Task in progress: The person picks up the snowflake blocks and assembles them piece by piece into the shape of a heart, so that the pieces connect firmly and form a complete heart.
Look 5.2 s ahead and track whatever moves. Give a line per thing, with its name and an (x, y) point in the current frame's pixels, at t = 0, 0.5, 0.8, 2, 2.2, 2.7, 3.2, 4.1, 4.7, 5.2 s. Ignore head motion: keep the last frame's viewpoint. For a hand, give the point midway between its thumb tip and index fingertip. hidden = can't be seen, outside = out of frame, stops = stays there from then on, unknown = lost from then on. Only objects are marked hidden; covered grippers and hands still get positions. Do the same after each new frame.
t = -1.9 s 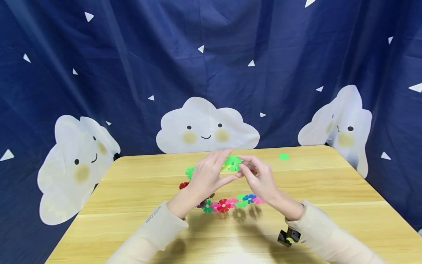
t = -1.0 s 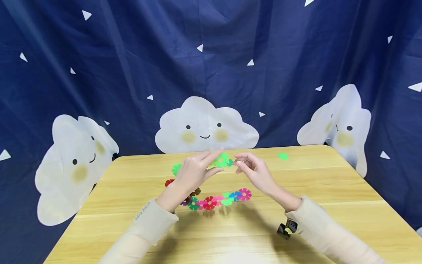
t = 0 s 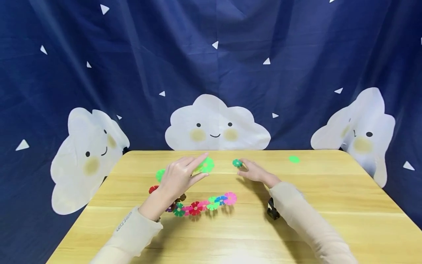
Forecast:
multicolored snowflake block chain: (191, 190) (192, 190) (194, 190) (209, 193) (214, 192) (223, 190) (227, 191) (227, 193) (231, 193) (237, 187)
teal snowflake block: (237, 164) (242, 173) (248, 184) (253, 168) (257, 166) (263, 169) (266, 170) (265, 174) (266, 174) (265, 171)
left hand: (207, 166) (209, 165) (210, 166) (231, 169) (237, 169) (249, 171) (251, 171) (251, 174) (253, 173) (264, 170)
right hand: (237, 166) (240, 180) (246, 185) (251, 166) (254, 162) (260, 165) (264, 168) (256, 172) (263, 171) (264, 168)

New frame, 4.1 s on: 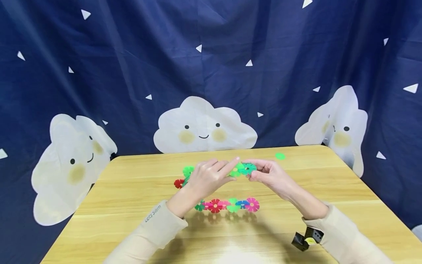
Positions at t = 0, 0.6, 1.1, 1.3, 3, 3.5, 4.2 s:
multicolored snowflake block chain: (215, 191) (219, 191) (224, 184) (225, 185) (217, 189) stops
light green snowflake block: (280, 156) (280, 156) (280, 156) (280, 156) (277, 165) (278, 173) (262, 167)
left hand: (237, 171) (239, 170) (249, 166) (252, 165) (245, 178) stops
right hand: (242, 169) (248, 168) (249, 164) (250, 164) (279, 169) (278, 173) (262, 166)

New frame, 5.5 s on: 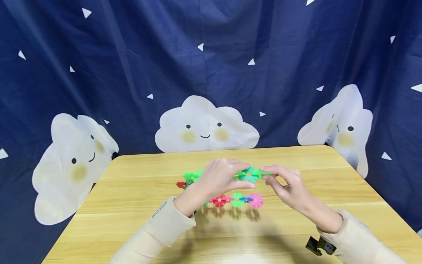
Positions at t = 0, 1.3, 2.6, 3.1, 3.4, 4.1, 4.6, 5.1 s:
multicolored snowflake block chain: (221, 193) (246, 123) (248, 123) (245, 125) (241, 123) (234, 119) (232, 118) (226, 120)
teal snowflake block: (251, 175) (293, 151) (262, 168) (259, 172) (258, 171) (261, 165) (257, 164) (256, 163)
light green snowflake block: (263, 173) (294, 158) (256, 175) (252, 180) (251, 178) (255, 173) stops
left hand: (252, 180) (208, 155) (239, 166) (239, 165) (238, 165) (239, 161) (236, 159) (240, 164)
right hand: (262, 175) (293, 154) (256, 174) (253, 182) (252, 179) (254, 171) (252, 170) (251, 169)

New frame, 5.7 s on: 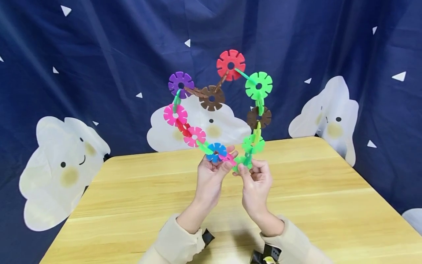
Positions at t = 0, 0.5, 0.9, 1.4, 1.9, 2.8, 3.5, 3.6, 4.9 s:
multicolored snowflake block chain: (220, 114) (219, 112) (223, 113) (224, 112) (223, 116) (218, 118) (210, 116) (209, 113) (215, 109)
left hand: (228, 154) (230, 153) (229, 153) (215, 149) (233, 157) (231, 162) (233, 156) (233, 156) (231, 151)

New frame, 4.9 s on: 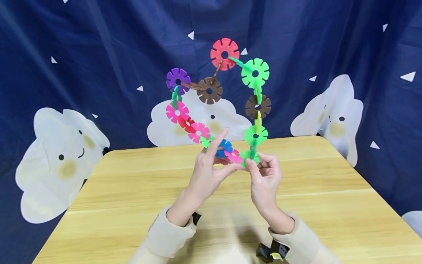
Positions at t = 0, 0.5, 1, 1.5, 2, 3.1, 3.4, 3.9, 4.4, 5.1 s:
multicolored snowflake block chain: (219, 106) (222, 103) (220, 105) (222, 102) (229, 101) (223, 99) (222, 98) (230, 101) (219, 106) (217, 110)
teal snowflake block: (253, 150) (255, 151) (254, 154) (258, 149) (262, 150) (257, 155) (258, 150) (258, 148) (252, 152) (250, 153)
left hand: (234, 150) (216, 148) (221, 150) (226, 145) (230, 148) (232, 152) (235, 149) (239, 147) (231, 140) (212, 131)

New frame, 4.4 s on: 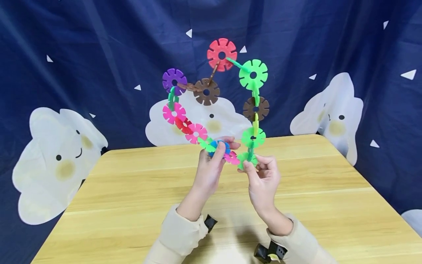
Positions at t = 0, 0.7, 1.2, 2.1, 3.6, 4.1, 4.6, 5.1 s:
multicolored snowflake block chain: (217, 106) (215, 110) (215, 113) (207, 116) (252, 105) (249, 109) (234, 114) (239, 131)
teal snowflake block: (251, 153) (249, 154) (247, 158) (251, 157) (257, 154) (254, 155) (252, 156) (249, 164)
light green snowflake block: (247, 161) (245, 163) (242, 166) (247, 165) (246, 161) (243, 162) (244, 164) (242, 173)
left hand: (230, 141) (210, 131) (202, 140) (203, 148) (225, 143) (224, 144) (221, 150) (221, 155)
right hand: (248, 158) (246, 160) (243, 165) (247, 163) (250, 164) (246, 163) (258, 151) (257, 154)

